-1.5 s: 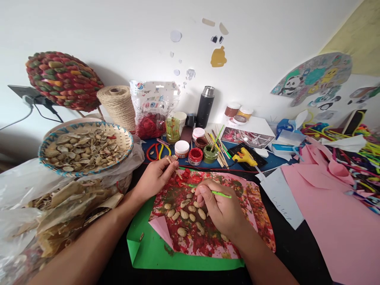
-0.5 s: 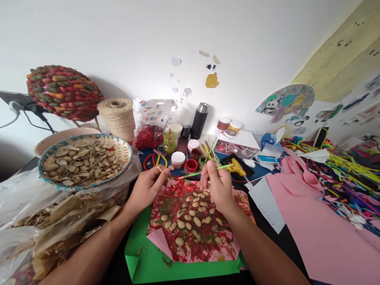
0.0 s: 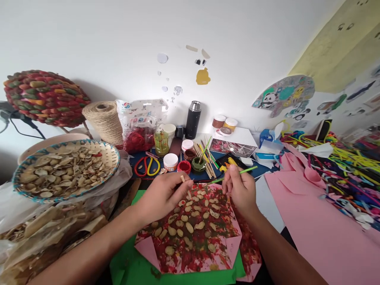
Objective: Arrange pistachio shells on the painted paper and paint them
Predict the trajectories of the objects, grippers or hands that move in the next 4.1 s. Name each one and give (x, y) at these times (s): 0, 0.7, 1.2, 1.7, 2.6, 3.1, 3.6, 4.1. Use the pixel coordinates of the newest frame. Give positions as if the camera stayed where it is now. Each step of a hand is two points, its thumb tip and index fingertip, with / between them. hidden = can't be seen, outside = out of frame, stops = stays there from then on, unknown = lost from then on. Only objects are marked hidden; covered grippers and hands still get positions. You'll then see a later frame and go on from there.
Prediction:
green paintbrush: (233, 175) (231, 188) (221, 190) (223, 189) (222, 187) (222, 187) (222, 188) (218, 191)
left hand: (190, 182)/(184, 194) (191, 179)/(189, 185) (191, 179)/(190, 185) (192, 179)/(190, 186) (191, 181)/(189, 186) (189, 178)/(186, 184) (193, 182)/(190, 189) (192, 177)/(191, 181)
right hand: (232, 164)/(225, 181) (227, 181)/(218, 194) (217, 182)/(213, 197) (217, 180)/(214, 197) (217, 179)/(214, 194) (216, 179)/(214, 194) (216, 180)/(213, 193) (213, 185)/(214, 201)

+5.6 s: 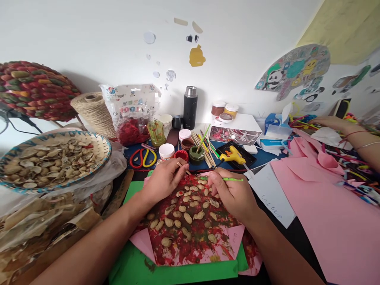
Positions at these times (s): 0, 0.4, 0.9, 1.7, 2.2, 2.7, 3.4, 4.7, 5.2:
green paintbrush: (219, 179) (220, 178) (215, 180) (215, 181) (212, 183) (210, 184) (211, 184) (212, 192) (215, 184)
right hand: (210, 172)/(210, 188) (211, 171)/(211, 188) (209, 173)/(211, 191) (208, 174)/(209, 191) (203, 178)/(204, 193) (201, 178)/(202, 191) (205, 178)/(206, 193) (201, 186)/(205, 204) (207, 178)/(209, 196)

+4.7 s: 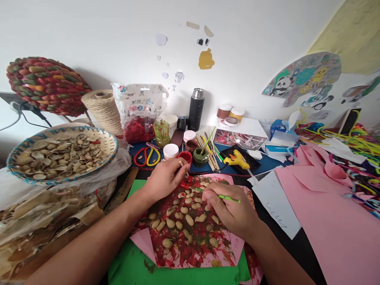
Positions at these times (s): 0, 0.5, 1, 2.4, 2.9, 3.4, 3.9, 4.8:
green paintbrush: (216, 196) (220, 187) (239, 183) (228, 183) (226, 192) (227, 191) (229, 193) (234, 189)
thin wooden stick: (183, 167) (182, 167) (194, 175) (190, 171) stops
left hand: (188, 166)/(185, 174) (188, 165)/(185, 173) (200, 176)/(199, 181) (197, 173)/(196, 177) stops
right hand: (206, 189)/(209, 207) (212, 181)/(213, 199) (230, 172)/(224, 190) (221, 175)/(221, 194) (216, 180)/(227, 202) (216, 178)/(224, 200) (219, 179)/(225, 203) (224, 174)/(228, 199)

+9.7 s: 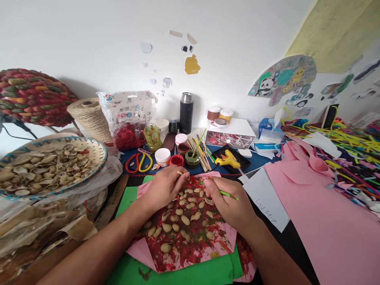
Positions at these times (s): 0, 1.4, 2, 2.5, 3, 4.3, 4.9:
green paintbrush: (217, 191) (214, 197) (209, 201) (217, 194) (218, 192) (211, 156) (184, 158)
thin wooden stick: (180, 173) (181, 173) (181, 173) (180, 172) (179, 172) (141, 153) (137, 150)
left hand: (187, 174)/(186, 180) (187, 174)/(186, 180) (188, 174)/(187, 180) (187, 174)/(186, 180) (186, 173)/(187, 178) (149, 150)/(158, 157) (143, 147)/(153, 156)
right hand: (208, 180)/(214, 199) (202, 185)/(209, 204) (196, 189)/(209, 207) (206, 181)/(213, 201) (206, 180)/(213, 201) (203, 142)/(201, 159) (173, 151)/(176, 166)

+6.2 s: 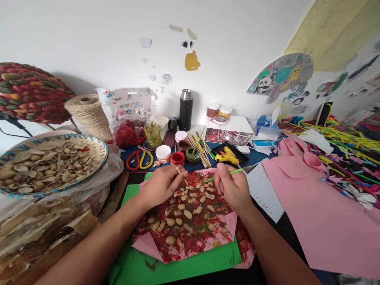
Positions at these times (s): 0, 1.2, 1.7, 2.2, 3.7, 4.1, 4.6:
green paintbrush: (221, 176) (217, 178) (216, 181) (218, 178) (216, 182) (214, 184) (217, 181)
right hand: (218, 162)/(216, 183) (211, 166)/(212, 186) (208, 170)/(210, 192) (211, 167)/(212, 187) (206, 172)/(207, 193) (203, 174)/(207, 195) (210, 170)/(211, 191)

